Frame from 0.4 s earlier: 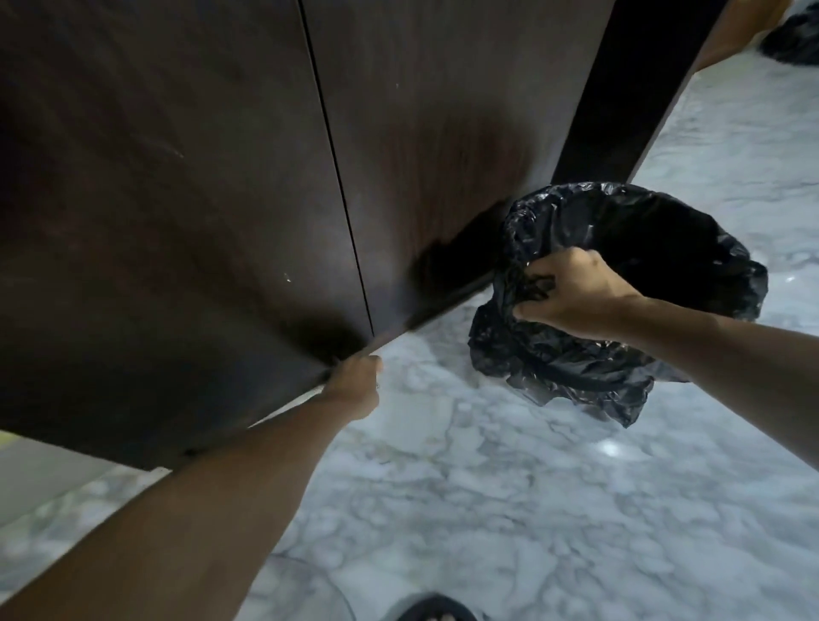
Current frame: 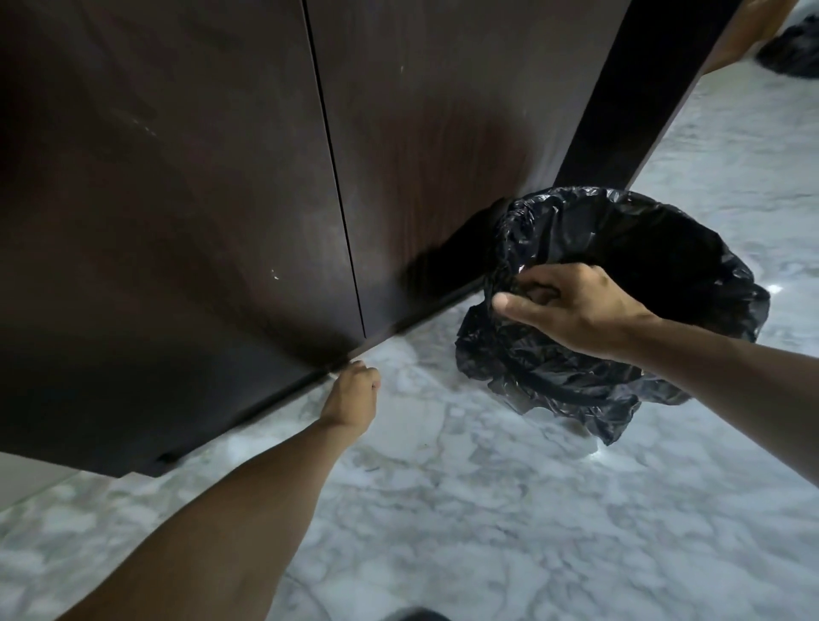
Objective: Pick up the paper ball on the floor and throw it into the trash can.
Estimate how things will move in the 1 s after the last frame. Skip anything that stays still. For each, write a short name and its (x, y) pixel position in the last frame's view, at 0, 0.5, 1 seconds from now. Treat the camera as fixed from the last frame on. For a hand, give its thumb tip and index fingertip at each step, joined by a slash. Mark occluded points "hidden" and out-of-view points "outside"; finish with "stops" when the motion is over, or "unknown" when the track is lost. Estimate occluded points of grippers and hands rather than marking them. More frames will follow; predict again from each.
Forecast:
small white paper ball: (372, 379) (482, 250) hidden
left hand: (358, 390)/(370, 395) (480, 252)/(492, 251) (589, 308)/(540, 255)
right hand: (493, 296)/(517, 309) (591, 309)/(608, 331) (677, 358)/(682, 328)

